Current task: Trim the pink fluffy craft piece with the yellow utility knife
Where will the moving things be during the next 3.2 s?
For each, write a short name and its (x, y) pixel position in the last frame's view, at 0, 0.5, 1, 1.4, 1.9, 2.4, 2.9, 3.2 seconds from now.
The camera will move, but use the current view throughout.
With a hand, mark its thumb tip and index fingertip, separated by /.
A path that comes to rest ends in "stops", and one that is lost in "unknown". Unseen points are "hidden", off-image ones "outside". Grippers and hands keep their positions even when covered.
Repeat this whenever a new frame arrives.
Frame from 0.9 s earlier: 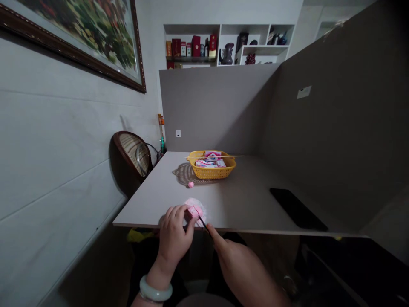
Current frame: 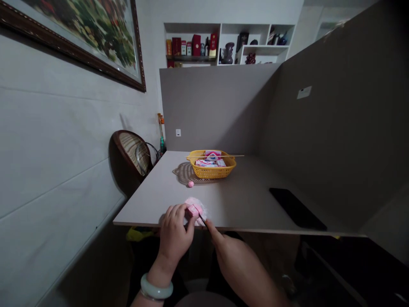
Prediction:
right hand: (226, 247)/(207, 220) (217, 237)/(200, 214) (222, 240)/(204, 217) (222, 245)/(205, 218) (221, 245)/(205, 218) (223, 248)/(206, 221) (222, 245)/(205, 220) (228, 254)/(209, 226)

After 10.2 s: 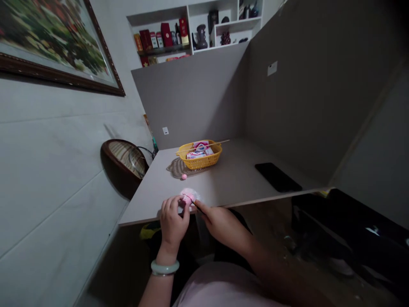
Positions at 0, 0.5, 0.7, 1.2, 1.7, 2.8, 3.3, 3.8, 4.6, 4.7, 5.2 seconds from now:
yellow utility knife: (194, 203) (196, 204) (197, 206) (194, 205) (194, 205) (195, 204) (193, 204) (195, 206) (194, 204) (200, 208) (200, 209)
right hand: (205, 213)/(195, 200) (212, 218)/(200, 204) (214, 220)/(200, 204) (214, 218)/(197, 202) (208, 214)/(195, 201) (213, 221)/(196, 203) (210, 219)/(196, 201) (214, 219)/(197, 202) (212, 219)/(197, 202) (214, 223)/(200, 206) (215, 223)/(201, 205)

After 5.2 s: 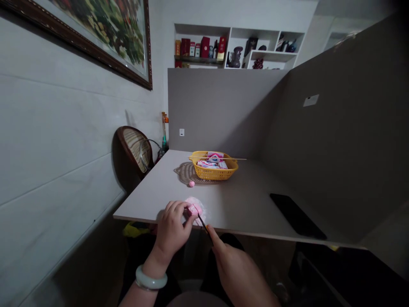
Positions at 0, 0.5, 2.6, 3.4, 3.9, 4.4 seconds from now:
yellow utility knife: (205, 226) (202, 222) (199, 219) (198, 218) (201, 221) (205, 226)
right hand: (219, 248)/(206, 222) (216, 247)/(204, 219) (216, 243)/(203, 217) (214, 241)/(202, 216) (218, 244)/(203, 217) (223, 249)/(206, 222)

